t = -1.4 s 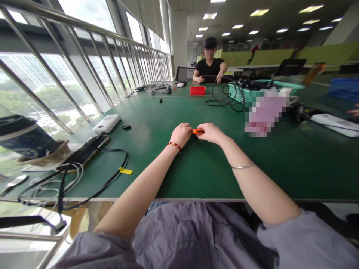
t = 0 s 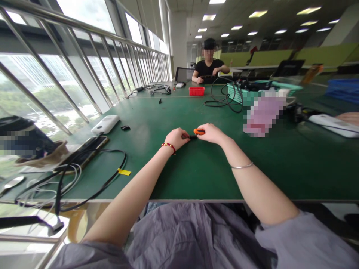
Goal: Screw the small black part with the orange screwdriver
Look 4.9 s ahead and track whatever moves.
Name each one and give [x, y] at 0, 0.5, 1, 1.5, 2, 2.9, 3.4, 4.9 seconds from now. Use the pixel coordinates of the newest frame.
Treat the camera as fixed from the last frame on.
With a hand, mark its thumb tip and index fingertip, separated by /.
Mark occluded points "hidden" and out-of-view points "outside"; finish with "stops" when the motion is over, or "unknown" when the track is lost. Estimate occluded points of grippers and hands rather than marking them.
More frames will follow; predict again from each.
left hand: [188, 140]/[188, 139] [187, 132]/[188, 134] [188, 134]/[190, 136] [189, 134]/[191, 136] [188, 137]/[191, 137] [187, 137]/[190, 137] [187, 137]/[190, 137] [191, 138]/[191, 138]

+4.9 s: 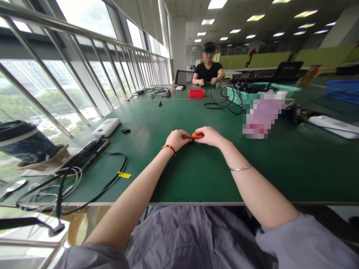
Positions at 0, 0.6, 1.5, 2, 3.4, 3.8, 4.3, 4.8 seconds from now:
orange screwdriver: [197, 135] [197, 136] [197, 135] [197, 136] [202, 126] [206, 123] [205, 125] [204, 126]
small black part: [192, 140] [192, 140] [192, 140] [191, 140] [191, 140] [177, 137] [143, 139] [143, 139]
left hand: [191, 140]/[191, 140] [191, 141]/[191, 140] [190, 140]/[191, 139] [187, 138]/[188, 138] [192, 140]/[191, 140] [176, 139]/[176, 139] [143, 135]/[138, 134] [144, 137]/[140, 137]
right hand: [196, 141]/[196, 139] [195, 141]/[196, 140] [195, 140]/[195, 138] [195, 141]/[195, 138] [196, 130]/[199, 131] [200, 126]/[203, 126] [199, 129]/[202, 128] [199, 130]/[202, 130]

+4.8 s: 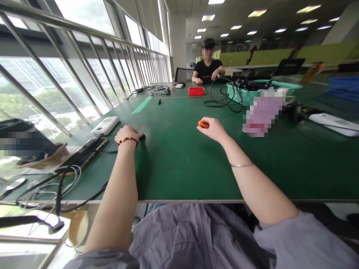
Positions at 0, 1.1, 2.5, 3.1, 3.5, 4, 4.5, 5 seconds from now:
orange screwdriver: [203, 124] [215, 114] [206, 117] [204, 116] [204, 117] [207, 120] stops
small black part: [142, 137] [198, 141] [195, 140] stops
left hand: [143, 136]/[139, 135] [198, 144]/[197, 142] [195, 143]/[195, 141] stops
right hand: [198, 128]/[201, 128] [211, 101]/[212, 108] [202, 115]/[204, 108] [199, 117]/[203, 111] [198, 117]/[201, 113] [198, 112]/[203, 120] stops

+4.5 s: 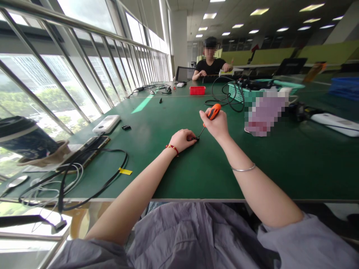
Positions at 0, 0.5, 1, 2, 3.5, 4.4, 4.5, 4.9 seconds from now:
right hand: [200, 112]/[206, 121] [200, 113]/[206, 122] [199, 114]/[204, 121] [201, 116]/[203, 115] [203, 112]/[206, 117] [196, 116]/[202, 121] [196, 116]/[201, 121] [197, 115]/[202, 115]

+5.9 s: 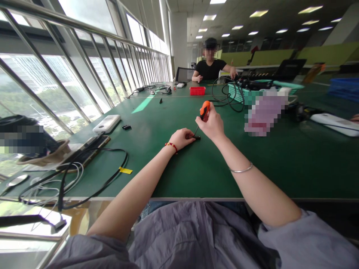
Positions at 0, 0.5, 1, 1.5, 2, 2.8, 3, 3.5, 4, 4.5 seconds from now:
orange screwdriver: [203, 117] [202, 116] [203, 118] [203, 118] [216, 117] [197, 129] stops
small black part: [197, 137] [197, 137] [197, 138] [196, 137] [193, 137] [192, 133] stops
right hand: [196, 118]/[201, 112] [196, 117]/[201, 110] [198, 117]/[201, 110] [198, 114]/[202, 117] [213, 115]/[215, 118] [194, 136]/[193, 132] stops

